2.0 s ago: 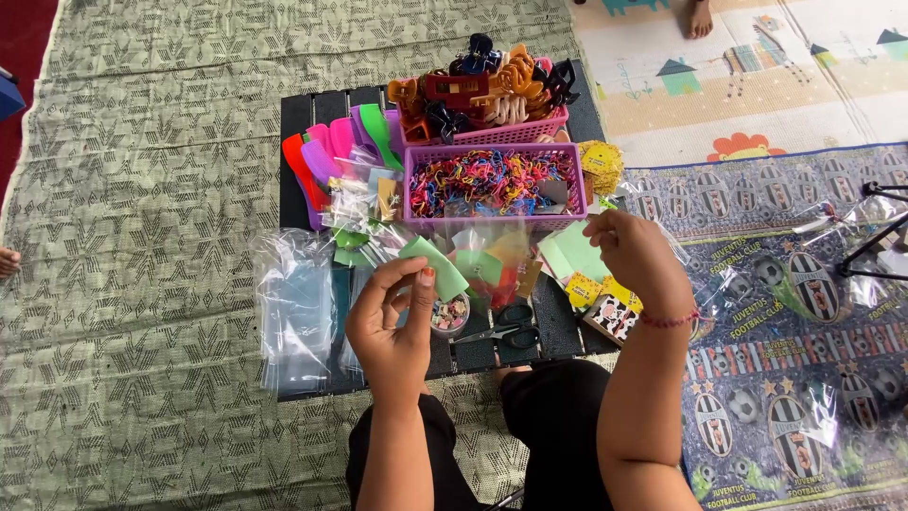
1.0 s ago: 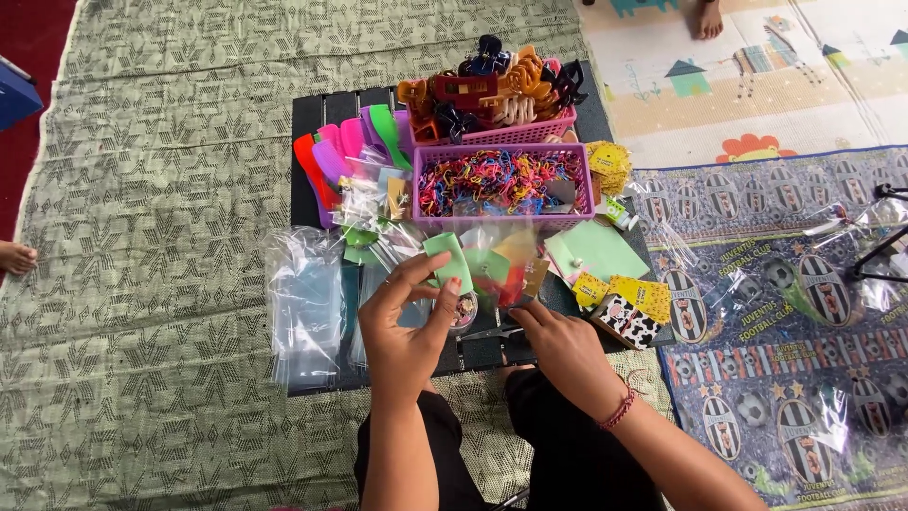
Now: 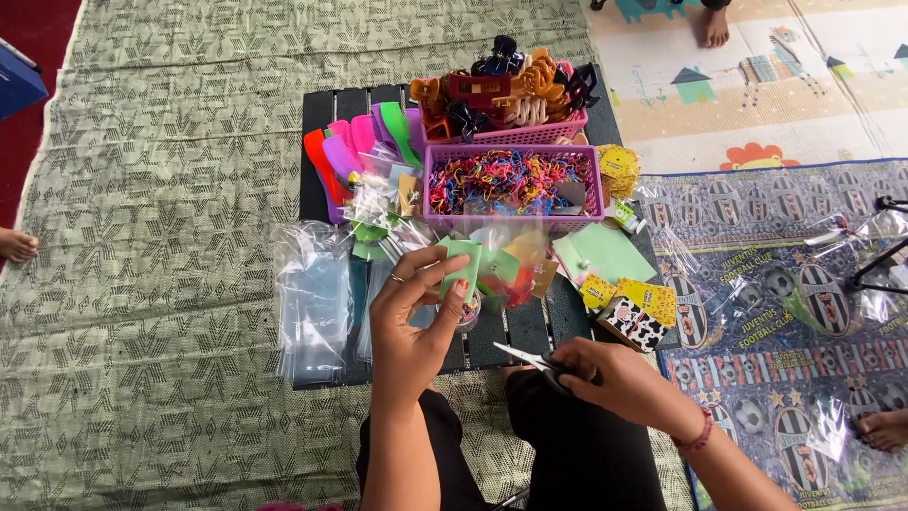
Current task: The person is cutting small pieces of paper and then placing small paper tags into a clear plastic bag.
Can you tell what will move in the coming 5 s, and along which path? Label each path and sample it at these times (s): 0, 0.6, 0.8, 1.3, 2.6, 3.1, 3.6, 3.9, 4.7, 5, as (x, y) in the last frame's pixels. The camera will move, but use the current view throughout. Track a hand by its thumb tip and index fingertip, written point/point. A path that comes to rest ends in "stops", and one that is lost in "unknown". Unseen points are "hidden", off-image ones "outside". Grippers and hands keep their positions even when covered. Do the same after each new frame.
small green paper card: (461, 268) (513, 304) (515, 312) (514, 318) (512, 319) stops
left hand: (469, 290)/(465, 263) (504, 328)/(523, 303) (510, 333)/(525, 303) (510, 341)/(527, 311) (508, 347)/(525, 314) (508, 351)/(526, 315) (500, 346)/(515, 309) (507, 353)/(522, 317) stops
right hand: (567, 384)/(556, 367) (555, 410)/(554, 372) (553, 405)/(554, 369) (553, 404)/(557, 378) (555, 397)/(562, 381) (554, 406)/(562, 382) (558, 405)/(568, 384) (561, 405)/(569, 383) (564, 392)/(569, 380) (565, 392)/(569, 382)

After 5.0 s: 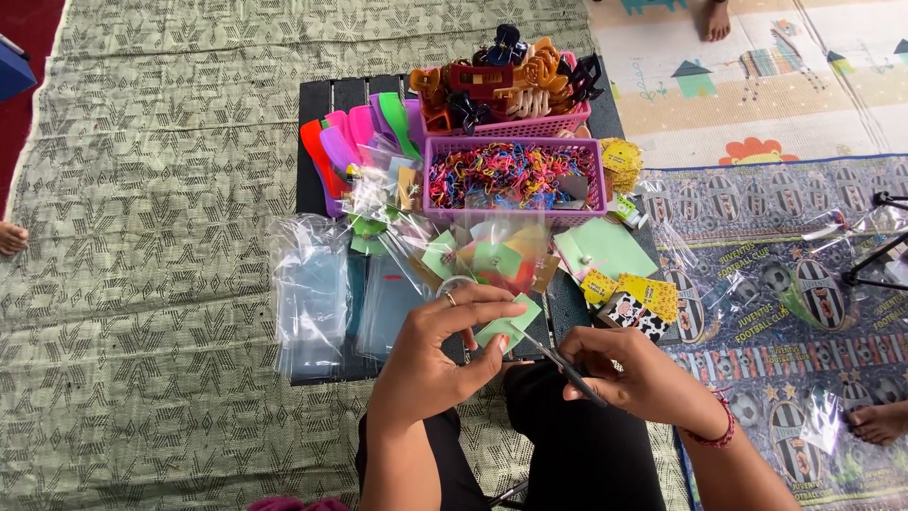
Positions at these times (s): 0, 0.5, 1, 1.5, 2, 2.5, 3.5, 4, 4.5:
small green paper card: (508, 322) (497, 304) (486, 272) (486, 273) (486, 258) (469, 254) (476, 267) (467, 256) (465, 268)
black-handled scissors: (559, 363) (560, 358) (517, 333) stops
left hand: (504, 350)/(520, 313) (495, 328)/(498, 277) (480, 300)/(467, 271) (477, 288)/(478, 259) (486, 281)/(472, 254) (488, 286)/(467, 276) (473, 277)/(459, 245) (465, 272)/(462, 266) (463, 277)/(450, 264)
right hand: (564, 389)/(567, 379) (559, 396)/(566, 363) (534, 349)/(540, 320) (533, 349)/(539, 334) (535, 311)/(528, 304) (478, 268)/(479, 249) (503, 268)/(511, 231) (491, 264)/(482, 261) (488, 268)/(484, 265)

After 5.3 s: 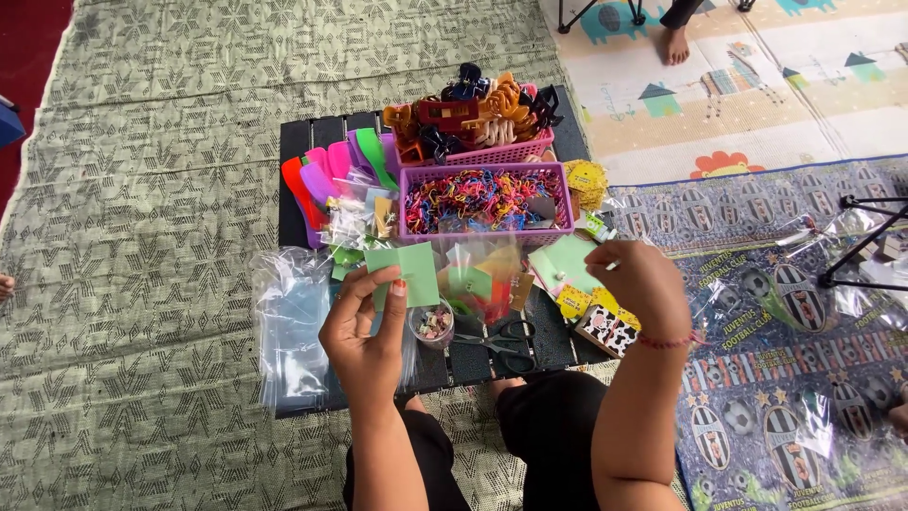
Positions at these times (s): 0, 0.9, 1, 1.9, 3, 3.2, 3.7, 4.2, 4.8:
small green paper card: (402, 275) (465, 281) (469, 283) (468, 295) (465, 284) (466, 283) (475, 273) stops
left hand: (401, 283)/(400, 272) (466, 294)/(472, 276) (478, 296)/(484, 282) (460, 294)/(476, 300) (464, 298)/(434, 256) (461, 296)/(442, 260) (461, 295)/(464, 283) stops
right hand: (596, 274)/(593, 266) (525, 267)/(508, 259) (497, 286)/(485, 280) (478, 305)/(475, 288) (483, 291)/(486, 289) (481, 290)/(485, 293) (482, 287)/(483, 291) (482, 283)/(483, 279) (483, 288)/(483, 287)

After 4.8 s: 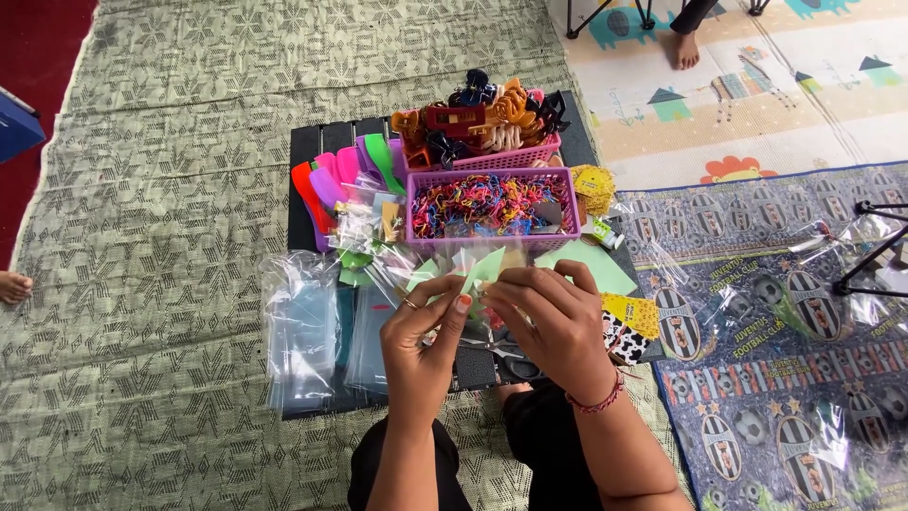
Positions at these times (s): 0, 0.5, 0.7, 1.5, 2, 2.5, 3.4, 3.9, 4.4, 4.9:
small green paper card: (482, 273) (484, 269) (482, 270) (478, 274) (475, 271) (479, 272) (473, 291) (474, 300) (471, 293) (406, 282)
tiny white hair clip: (480, 287) (478, 287) (478, 287) (478, 285) (479, 288) (477, 288) (465, 294) (466, 298) (461, 294) (399, 283)
left hand: (465, 301)/(470, 280) (475, 308)/(467, 285) (467, 306)/(463, 286) (466, 305)/(462, 293) (473, 311)/(466, 298) (473, 314)/(476, 287) (473, 302)/(473, 295) (477, 307)/(470, 293) (469, 305)/(460, 293) (410, 291)/(392, 275)
right hand: (486, 292)/(486, 291) (479, 295)/(492, 282) (479, 297)/(491, 281) (486, 298)/(489, 288) (484, 300)/(490, 280) (479, 300)/(482, 286) (492, 289)/(509, 235) (492, 289)/(509, 236) (495, 280)/(509, 230) (403, 361)/(446, 348)

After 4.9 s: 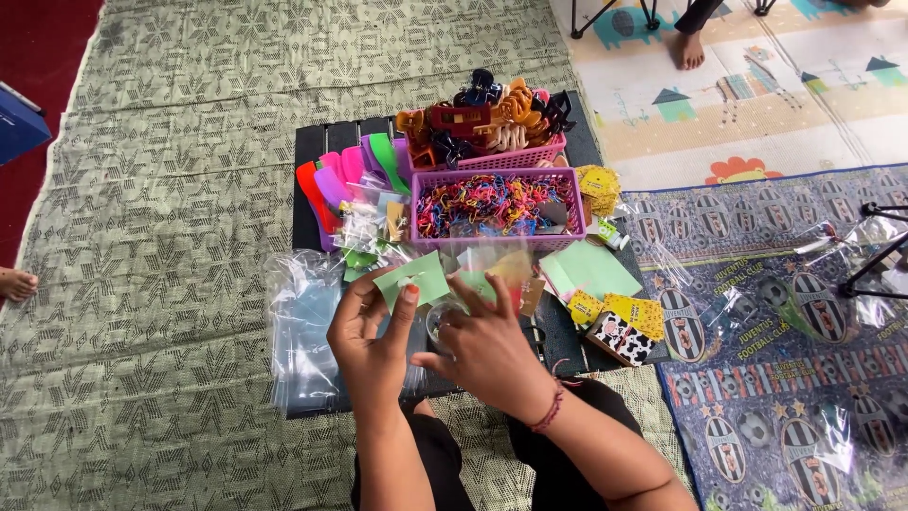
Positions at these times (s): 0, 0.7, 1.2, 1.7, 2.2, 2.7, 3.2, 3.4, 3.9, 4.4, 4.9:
small green paper card: (411, 281) (410, 279) (415, 275) (450, 264) (448, 265) (445, 263) (445, 262) (445, 262) (432, 262) (435, 266) (453, 271)
tiny white hair clip: (404, 282) (403, 281) (408, 276) hidden hidden hidden hidden hidden hidden (431, 267) (447, 274)
tiny cream hair clip: hidden hidden hidden hidden hidden hidden hidden hidden (451, 306) (480, 285) (483, 277)
left hand: (415, 290)/(397, 274) (413, 289)/(400, 279) (417, 282)/(406, 276) (453, 268)/(444, 264) (450, 271)/(440, 263) (452, 265)/(440, 264) (450, 265)/(439, 263) (450, 264)/(440, 263) (431, 262)/(398, 245) (435, 271)/(422, 271) (455, 285)/(440, 276)
right hand: (408, 360)/(450, 347) (408, 349)/(449, 346) (410, 352)/(448, 345) (435, 350)/(450, 338) (441, 363)/(441, 351) (440, 362)/(448, 352) (444, 358)/(450, 351) (452, 346)/(452, 346) (463, 315)/(453, 312) (480, 293)/(476, 267) (487, 284)/(476, 266)

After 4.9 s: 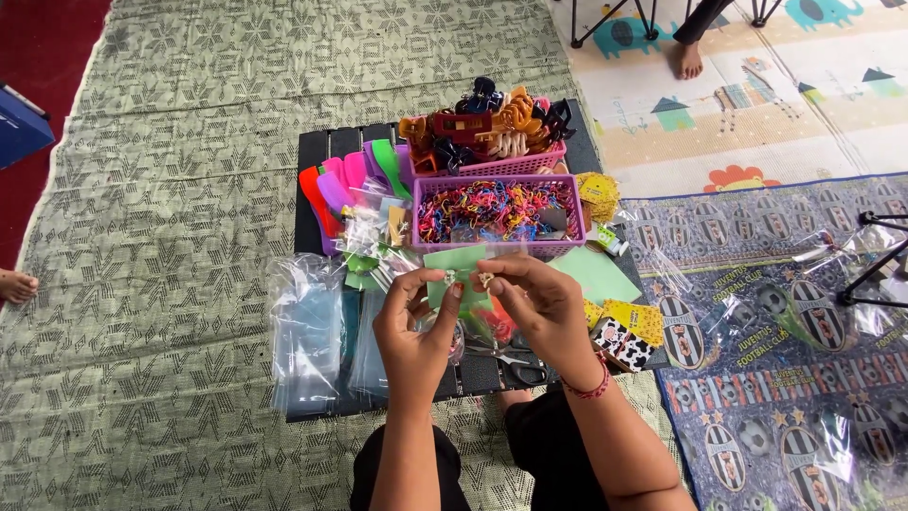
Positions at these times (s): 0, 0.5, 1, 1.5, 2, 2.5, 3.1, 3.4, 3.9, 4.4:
small green paper card: (455, 274) (454, 280) (447, 283) (456, 265) (438, 253) (437, 254) (456, 267) (468, 274) (472, 273) (475, 271)
tiny white hair clip: (450, 277) (456, 283) (449, 284) (444, 264) (427, 252) (428, 253) (448, 272) (463, 281) (469, 283) (473, 281)
tiny cream hair clip: (485, 280) (474, 283) (477, 287) (469, 294) (464, 297) (466, 298) (487, 279) stops
left hand: (457, 287)/(443, 279) (473, 295)/(450, 273) (474, 299)/(443, 274) (462, 294)/(441, 254) (455, 299)/(420, 243) (452, 295)/(413, 234) (464, 291)/(436, 257) (478, 296)/(433, 251) (474, 296)/(442, 247) (470, 295)/(458, 269)
right hand: (490, 287)/(479, 269) (479, 283)/(465, 270) (476, 294)/(465, 275) (470, 295)/(465, 284) (460, 301)/(457, 282) (465, 296)/(466, 289) (490, 279)/(490, 279) stops

